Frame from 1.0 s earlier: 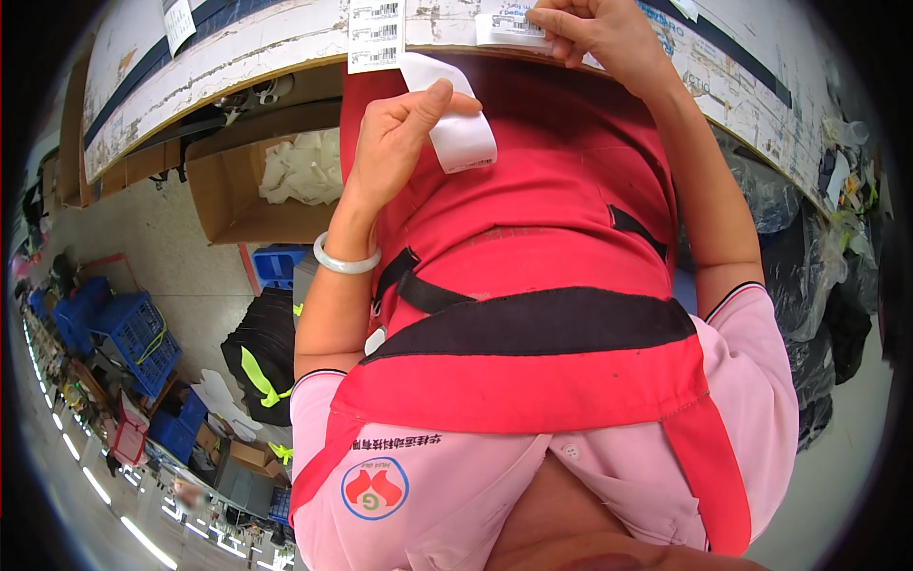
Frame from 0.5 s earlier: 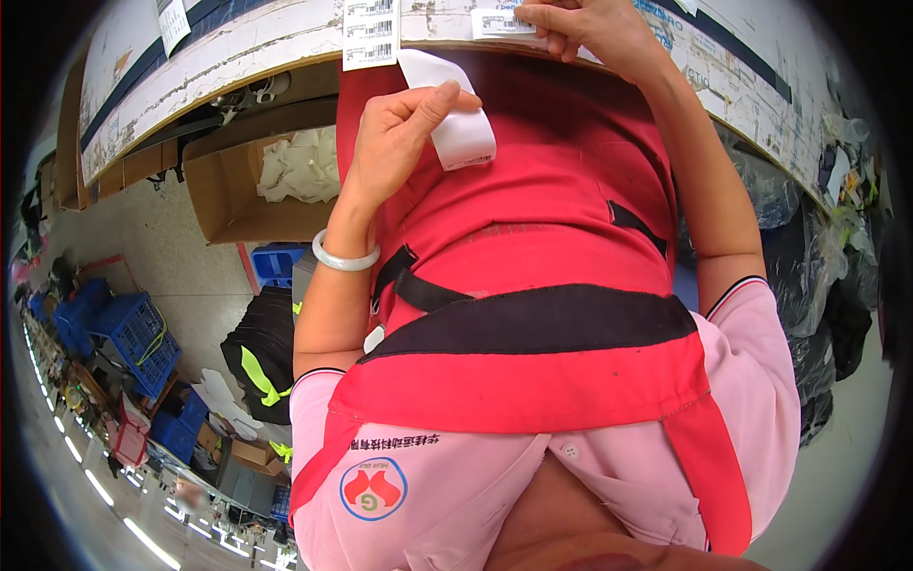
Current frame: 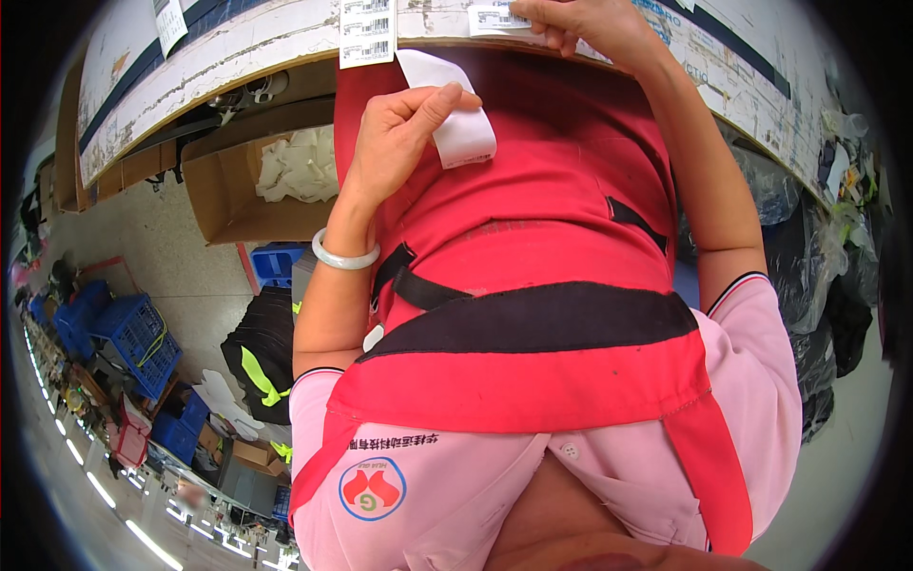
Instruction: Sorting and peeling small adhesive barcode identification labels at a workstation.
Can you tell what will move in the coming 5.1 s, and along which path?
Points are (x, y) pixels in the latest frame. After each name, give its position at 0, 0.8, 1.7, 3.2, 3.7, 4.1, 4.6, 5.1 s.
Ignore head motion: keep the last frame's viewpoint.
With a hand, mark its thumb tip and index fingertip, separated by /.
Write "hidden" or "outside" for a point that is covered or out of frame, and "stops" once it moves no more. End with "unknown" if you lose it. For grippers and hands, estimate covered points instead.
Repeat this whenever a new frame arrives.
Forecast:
white backing paper strip: (449, 108) (450, 109) (453, 100) (454, 102) (456, 104) (456, 106) (456, 106) (464, 122)
small barcode label: (499, 17) (499, 19) outside hidden hidden hidden hidden hidden
small barcode label: (474, 157) (474, 159) (504, 143) (506, 18) (503, 18) (500, 19) (536, 1) outside
left hand: (456, 89)/(472, 105) (456, 92)/(473, 105) (477, 125)/(478, 92) (468, 101)/(487, 119) (472, 106)/(487, 120) (474, 108)/(488, 122) (472, 114)/(487, 125) (480, 136)/(493, 134)
right hand: (519, 5)/(526, 16) (518, 7)/(526, 16) outside (534, 6)/(535, 15) (530, 6)/(532, 15) (528, 9)/(530, 18) outside/(563, 0) outside

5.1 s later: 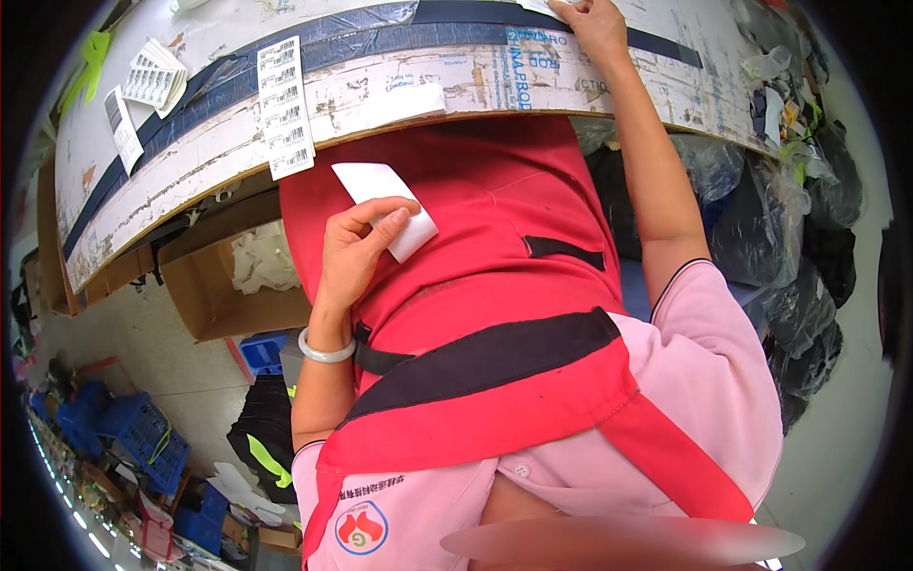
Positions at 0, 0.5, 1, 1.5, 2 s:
white backing paper strip: (387, 204) (271, 256) hidden hidden hidden
small barcode label: (541, 6) (516, 1) stops
bunch of barcode label strips: (284, 107) (284, 107) (288, 104) (280, 158) (289, 149)
left hand: (402, 214)/(414, 208) (273, 259)/(278, 244) (271, 266)/(267, 260) (275, 173)/(317, 165) (286, 182)/(321, 207)
right hand: (557, 3)/(571, 0) (484, 29)/(483, 15) (306, 153)/(306, 136) (326, 222)/(329, 214) (334, 199)/(329, 198)

